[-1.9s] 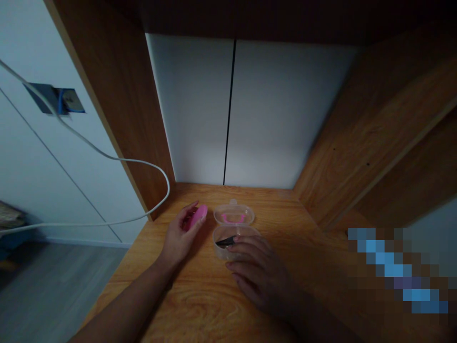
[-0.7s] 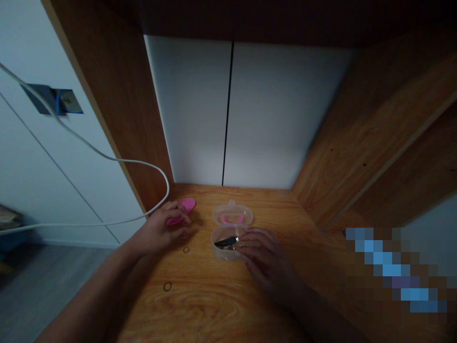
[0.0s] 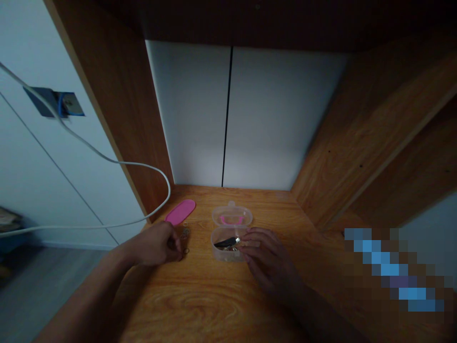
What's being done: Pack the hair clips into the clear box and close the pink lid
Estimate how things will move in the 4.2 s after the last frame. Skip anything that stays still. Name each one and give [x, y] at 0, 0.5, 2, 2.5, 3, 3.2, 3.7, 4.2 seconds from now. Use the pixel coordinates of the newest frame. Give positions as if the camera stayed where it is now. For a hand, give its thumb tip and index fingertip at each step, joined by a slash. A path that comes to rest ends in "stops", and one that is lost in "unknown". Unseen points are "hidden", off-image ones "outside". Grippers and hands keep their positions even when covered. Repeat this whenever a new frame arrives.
small dark hair tie: [168, 287] [168, 287] [168, 287] [208, 258] hidden hidden hidden hidden
left hand: [180, 256]/[179, 260] [182, 250]/[182, 252] [187, 245]/[194, 244] [211, 262]/[211, 245] [189, 251]/[192, 247] [189, 249]/[199, 236] [186, 258]/[194, 254] [215, 254]/[216, 231]
right hand: [250, 256]/[240, 251] [250, 255]/[239, 249] [251, 254]/[240, 249] [251, 254]/[240, 249] [251, 254]/[241, 249] [251, 254]/[241, 249] [251, 253]/[242, 247] [253, 237]/[247, 221]

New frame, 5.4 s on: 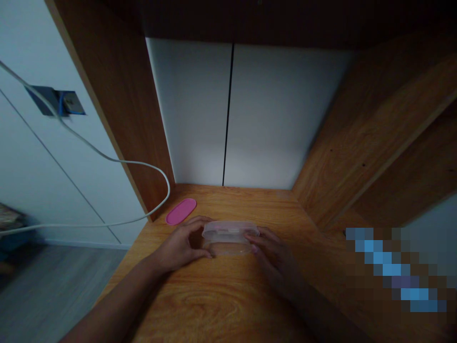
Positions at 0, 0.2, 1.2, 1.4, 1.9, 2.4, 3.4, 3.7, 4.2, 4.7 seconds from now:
clear plastic box with hinged lid: [231, 237] [229, 236] [232, 230] [232, 229] [229, 221] [227, 222] [227, 218] stops
black snap hair clip: hidden hidden [232, 270] [232, 270] [232, 270] [232, 270] [232, 270] [232, 270] [227, 277] [227, 280]
straight metal hair clip: hidden hidden [233, 259] [233, 259] [233, 259] [233, 259] [233, 259] [233, 259] [238, 277] [233, 274]
left hand: [216, 257]/[219, 229] [215, 256]/[220, 229] [212, 241]/[218, 218] [213, 239]/[217, 216] [217, 241]/[216, 220] [215, 233]/[215, 217] [209, 230]/[209, 216] [222, 264]/[227, 246] [221, 285]/[221, 274] [228, 286]/[229, 277]
right hand: [255, 246]/[244, 237] [255, 251]/[243, 241] [254, 256]/[249, 233] [255, 255]/[251, 231] [252, 245]/[246, 221] [248, 249]/[242, 226] [247, 253]/[239, 241] [234, 286]/[229, 260] [241, 285]/[235, 281] [234, 286]/[240, 280]

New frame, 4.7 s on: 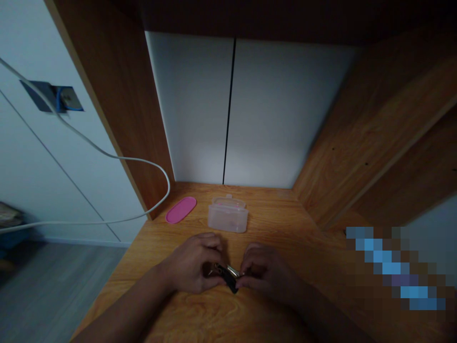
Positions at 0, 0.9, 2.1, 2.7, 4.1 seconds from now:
black snap hair clip: [228, 278] [234, 282] [218, 232] [216, 231] [238, 251]
black snap hair clip: hidden hidden [224, 296] hidden [242, 253]
straight metal hair clip: [233, 272] [247, 248] hidden hidden hidden
left hand: [228, 285]/[229, 276] [227, 290]/[235, 283] [217, 239]/[218, 245] [218, 237]/[217, 246] [233, 264]/[242, 259]
right hand: [235, 285]/[241, 279] [244, 251]/[238, 248] [226, 325]/[218, 276] [235, 282]/[236, 282] [246, 247]/[248, 240]

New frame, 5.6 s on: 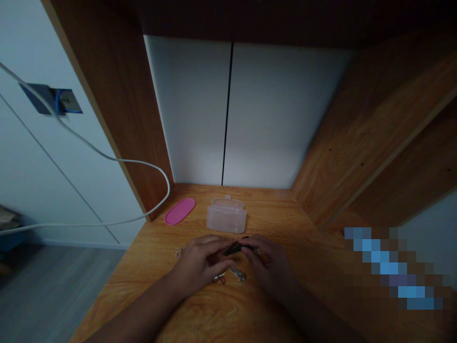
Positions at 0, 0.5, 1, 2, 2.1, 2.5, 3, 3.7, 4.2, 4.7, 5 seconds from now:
black snap hair clip: [233, 249] [232, 247] [227, 236] [212, 218] [210, 216] [216, 222] [224, 234] stops
straight metal hair clip: hidden hidden hidden hidden hidden hidden hidden [248, 250] [245, 254] [245, 262] [245, 257]
straight metal hair clip: [238, 272] [238, 272] [238, 272] [238, 272] [238, 272] [238, 272] [238, 272] [238, 272] [238, 272] [237, 287] [244, 286]
left hand: [232, 259]/[237, 244] [232, 253]/[230, 251] [227, 246]/[228, 239] [211, 226]/[210, 220] [207, 223]/[206, 219] [207, 225]/[208, 223] [212, 231]/[218, 225] [215, 238]/[218, 230] [224, 269]/[227, 263] [238, 290]/[237, 286] [241, 289]/[246, 288]
right hand: [244, 250]/[237, 245] [244, 246]/[244, 240] [247, 242]/[244, 235] [243, 232]/[246, 207] [242, 233]/[242, 209] [243, 239]/[240, 236] [241, 241]/[238, 237] [253, 236]/[253, 242] [251, 255]/[251, 257] [249, 262]/[246, 263] [244, 259]/[242, 263]

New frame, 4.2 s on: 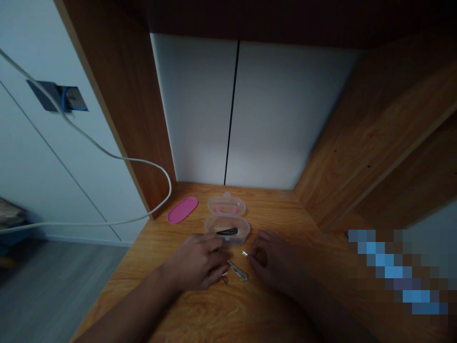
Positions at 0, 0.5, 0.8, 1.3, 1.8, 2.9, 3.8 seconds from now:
straight metal hair clip: [247, 254] [248, 262] [248, 257] [250, 256] [246, 254] [254, 248] [251, 255]
straight metal hair clip: [239, 271] [241, 287] [250, 286] [240, 260] [235, 242] [236, 255] [236, 253]
left hand: [227, 268]/[230, 263] [241, 290]/[240, 286] [244, 288]/[250, 288] [239, 259]/[245, 255] [238, 252]/[238, 236] [244, 269]/[239, 255] [241, 261]/[239, 254]
right hand: [253, 256]/[254, 257] [251, 262]/[249, 263] [247, 259]/[245, 263] [244, 263]/[252, 249] [248, 257]/[246, 247] [256, 248]/[251, 236] [253, 252]/[257, 229]

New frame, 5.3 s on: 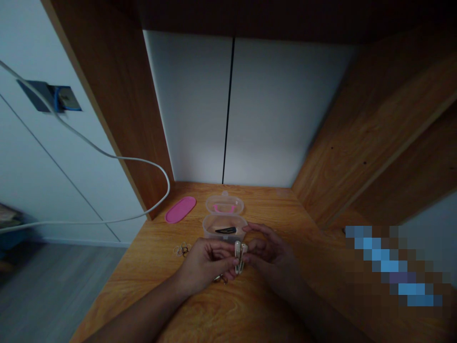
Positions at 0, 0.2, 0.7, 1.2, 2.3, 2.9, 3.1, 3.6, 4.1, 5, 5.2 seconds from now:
straight metal hair clip: [243, 256] [243, 254] [243, 249] [218, 222] [225, 232] [225, 232] [225, 232] hidden hidden hidden hidden
straight metal hair clip: [237, 255] [236, 253] [238, 251] [215, 223] [217, 230] [217, 230] [217, 230] hidden hidden hidden hidden
gold bow hair clip: hidden hidden hidden [210, 265] [211, 263] [218, 271] [230, 254] [227, 233] [234, 240] [221, 239] [225, 238]
gold bow hair clip: [218, 277] [218, 277] [218, 277] [218, 277] [218, 277] [228, 288] [240, 264] [249, 245] [250, 241] [255, 234] [262, 237]
left hand: [243, 261]/[243, 256] [244, 263]/[245, 258] [243, 264]/[245, 256] [214, 231]/[219, 221] [208, 265]/[192, 264] [206, 276]/[208, 278] [220, 266]/[217, 267] [227, 241]/[218, 239] [236, 255]/[235, 244] [235, 251]/[231, 249] [236, 250]/[231, 250]
right hand: [244, 258]/[247, 229] [242, 261]/[245, 232] [242, 259]/[244, 240] [243, 248]/[243, 224] [227, 285]/[220, 273] [235, 288]/[236, 286] [244, 266]/[241, 264] [252, 242]/[246, 234] [248, 247]/[248, 225] [252, 239]/[245, 240] [252, 241]/[257, 248]

